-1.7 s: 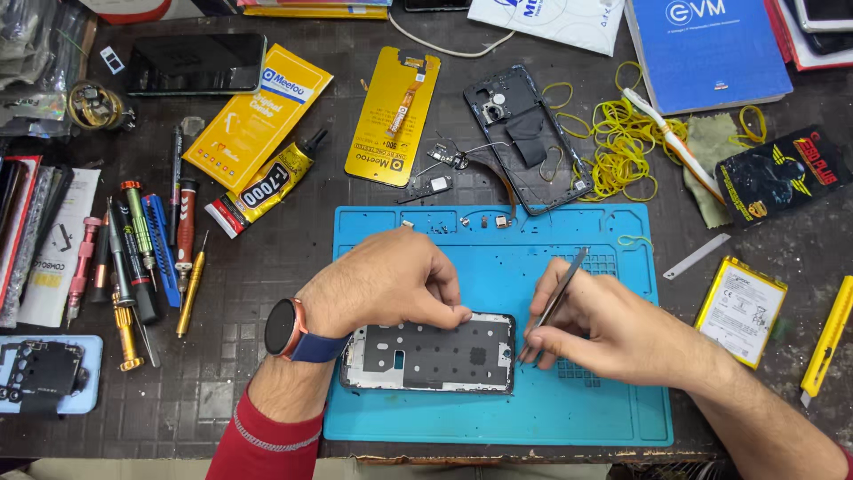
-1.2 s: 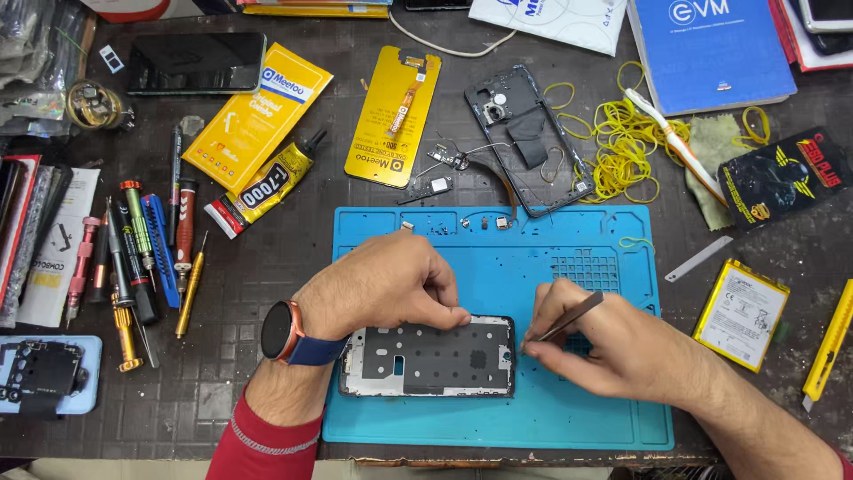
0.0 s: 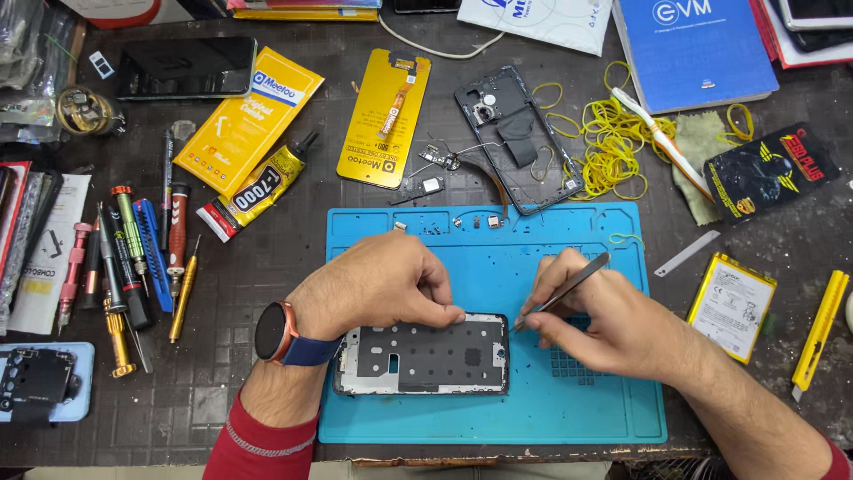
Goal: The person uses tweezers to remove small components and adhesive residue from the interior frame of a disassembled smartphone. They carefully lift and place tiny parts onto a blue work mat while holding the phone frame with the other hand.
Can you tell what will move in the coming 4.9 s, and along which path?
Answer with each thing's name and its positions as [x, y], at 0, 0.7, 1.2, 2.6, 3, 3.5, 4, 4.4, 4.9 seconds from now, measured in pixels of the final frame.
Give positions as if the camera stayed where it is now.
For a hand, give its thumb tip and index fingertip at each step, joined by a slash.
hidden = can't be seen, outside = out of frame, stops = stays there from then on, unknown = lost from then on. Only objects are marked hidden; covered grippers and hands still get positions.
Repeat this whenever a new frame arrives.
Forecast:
black and silver phone frame: [421, 353] [424, 355] [424, 354] [421, 356] [425, 352] [430, 355] [455, 348] stops
metal tweezers: [562, 291] [554, 276] [551, 274] [551, 283] [554, 276] [575, 273] [617, 233] [549, 298] [531, 317]
left hand: [455, 322]/[438, 315] [457, 326]/[438, 317] [459, 325]/[439, 317] [459, 327]/[439, 316] [458, 322]/[440, 313] [463, 324]/[443, 315] [489, 316]/[473, 306] [483, 338]/[478, 309] [478, 338]/[473, 306]
right hand: [537, 320]/[545, 303] [530, 312]/[536, 301] [528, 306]/[534, 298] [533, 321]/[530, 312] [531, 311]/[536, 303] [548, 310]/[552, 296] [601, 267]/[598, 260] [535, 312]/[515, 290] [531, 324]/[502, 303]

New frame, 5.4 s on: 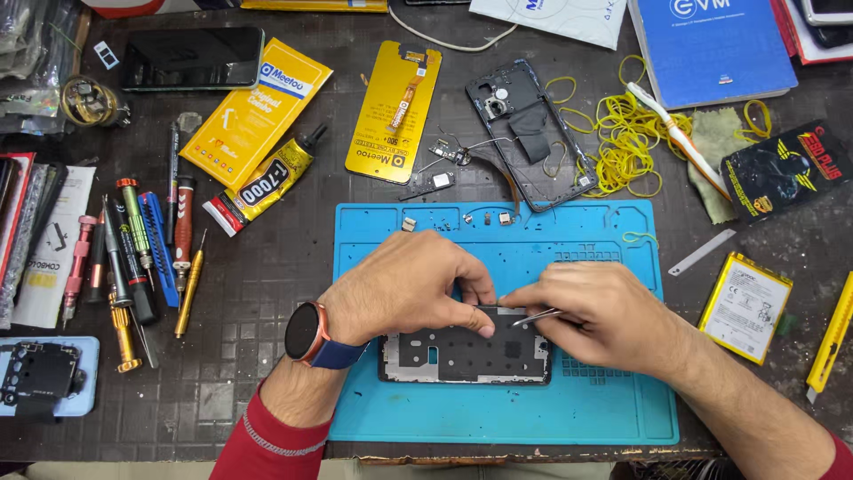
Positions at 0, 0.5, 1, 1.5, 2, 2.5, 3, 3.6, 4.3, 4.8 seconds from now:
black and silver phone frame: [465, 345] [479, 339] [489, 320] [490, 320] [489, 321] [495, 325] [497, 324] [493, 324] [485, 325] [470, 327]
metal tweezers: [541, 315] [522, 304] [527, 287] [526, 288] [525, 288] [526, 291] [533, 294] [648, 218] [657, 220] [632, 270]
left hand: [486, 337]/[481, 305] [498, 326]/[491, 292] [494, 342]/[499, 278] [488, 352]/[486, 277] [489, 353]/[485, 279] [494, 358]/[488, 287] [493, 358]/[487, 284] [499, 342]/[483, 282] [493, 337]/[481, 294] [484, 336]/[486, 291]
right hand: [538, 324]/[511, 301] [532, 400]/[510, 283] [535, 362]/[531, 268] [539, 363]/[517, 268] [534, 362]/[512, 266] [540, 365]/[512, 274] [539, 376]/[525, 273] [653, 212]/[651, 199] [637, 218]/[634, 201] [623, 274]/[620, 265]

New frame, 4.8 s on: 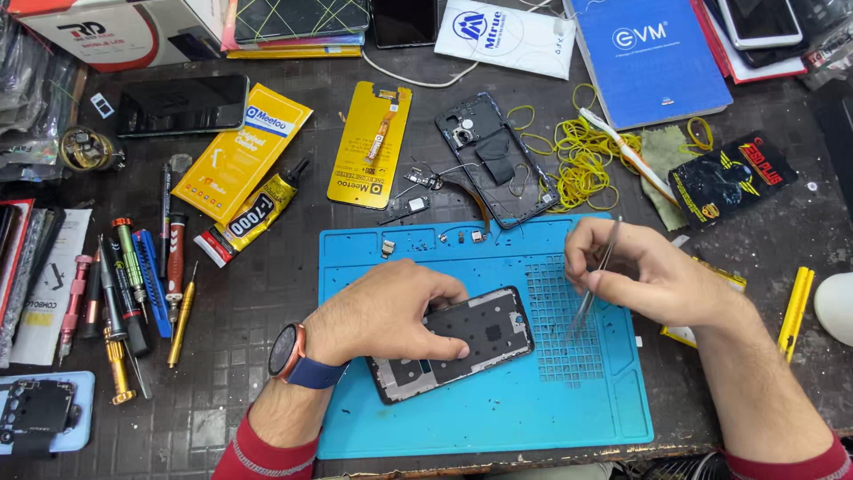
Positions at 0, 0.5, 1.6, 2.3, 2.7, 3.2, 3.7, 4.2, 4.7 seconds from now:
black and silver phone frame: [449, 345] [482, 350] [453, 335] [473, 352] [473, 354] [471, 357] [466, 351] [472, 350] [454, 338]
metal tweezers: [596, 281] [651, 253] [629, 247] [601, 236] [578, 252] [577, 252] [637, 212] [645, 206] [573, 250]
left hand: [462, 353]/[463, 310] [465, 349]/[497, 338] [366, 232]/[549, 283] [489, 269]/[528, 273] [487, 277]/[530, 279] [484, 283]/[529, 279] [468, 258]/[517, 269] [503, 276]/[487, 261] [491, 290]/[482, 246]
right hand: [588, 286]/[585, 278] [646, 237]/[622, 227] [642, 223]/[616, 225] [613, 240]/[612, 226] [588, 256]/[593, 241] [586, 259]/[590, 245] [650, 194]/[634, 202] [646, 183]/[640, 188] [570, 254]/[559, 254]

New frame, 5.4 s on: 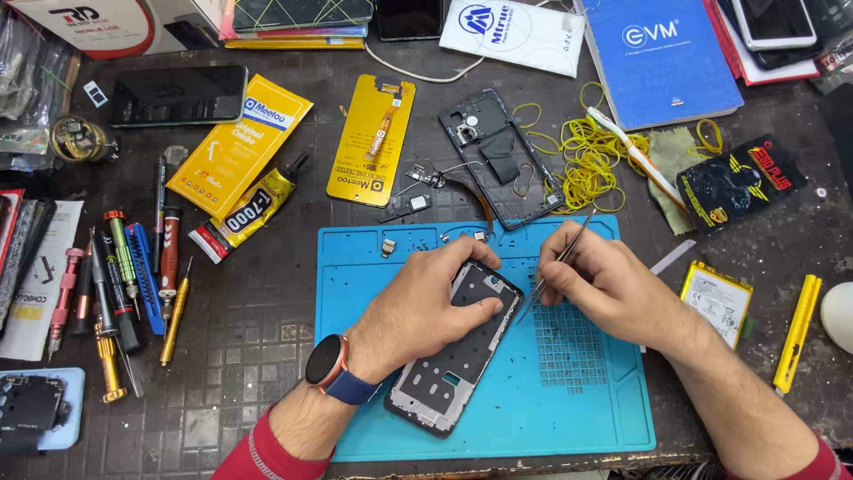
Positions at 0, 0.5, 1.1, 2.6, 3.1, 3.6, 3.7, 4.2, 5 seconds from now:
metal tweezers: [556, 265] [555, 265] [558, 275] [560, 281] [555, 284] [556, 277] stops
right hand: [549, 268]/[549, 272] [550, 267]/[549, 268] [545, 286]/[555, 283] [545, 289]/[553, 298] [539, 297]/[545, 312] [542, 282]/[552, 290] stops

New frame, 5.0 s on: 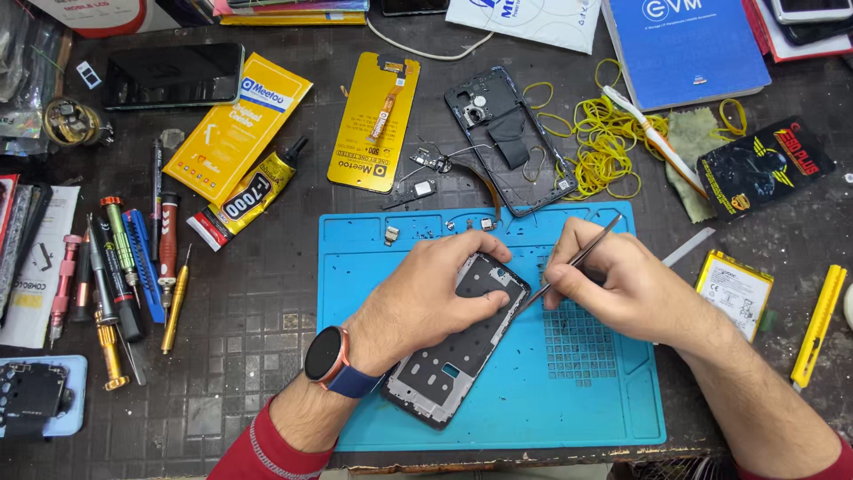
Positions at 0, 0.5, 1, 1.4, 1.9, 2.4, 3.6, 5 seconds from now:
metal tweezers: [568, 267] [565, 272] [529, 354] [523, 361] [518, 358] [509, 353] [530, 348] [521, 349]
right hand: [551, 273]/[561, 282] [550, 280]/[558, 289] [538, 351]/[515, 326] [528, 349]/[522, 329] [531, 346]/[523, 326] [527, 354]/[517, 322] [539, 338]/[515, 322] [531, 338]/[514, 324]

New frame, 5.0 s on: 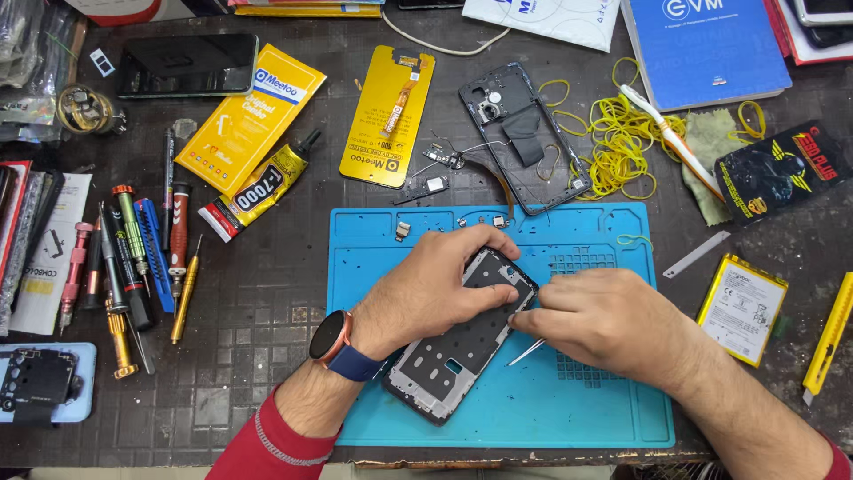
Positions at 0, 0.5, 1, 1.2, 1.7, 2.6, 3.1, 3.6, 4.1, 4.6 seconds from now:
black and silver phone frame: [460, 335] [462, 336] [462, 339] [459, 339] [458, 338] [455, 340] [465, 345] [468, 351] stops
metal tweezers: [530, 348] [563, 268] [542, 321] [542, 327] [534, 326] [555, 321] [578, 320] [575, 325] [571, 327] [556, 335]
left hand: [515, 298]/[513, 257] [519, 294]/[517, 254] [516, 293]/[509, 253] [515, 293]/[509, 254] [513, 298]/[506, 257] [512, 290]/[509, 251] [514, 273]/[510, 247] [515, 276]/[509, 250] stops
right hand: [541, 337]/[524, 323] [556, 286]/[554, 265] [546, 321]/[541, 302] [548, 322]/[539, 304] [546, 329]/[536, 311] [550, 315]/[541, 297] [555, 290]/[561, 278] [552, 293]/[558, 281] [550, 298]/[560, 288] [547, 315]/[557, 298]

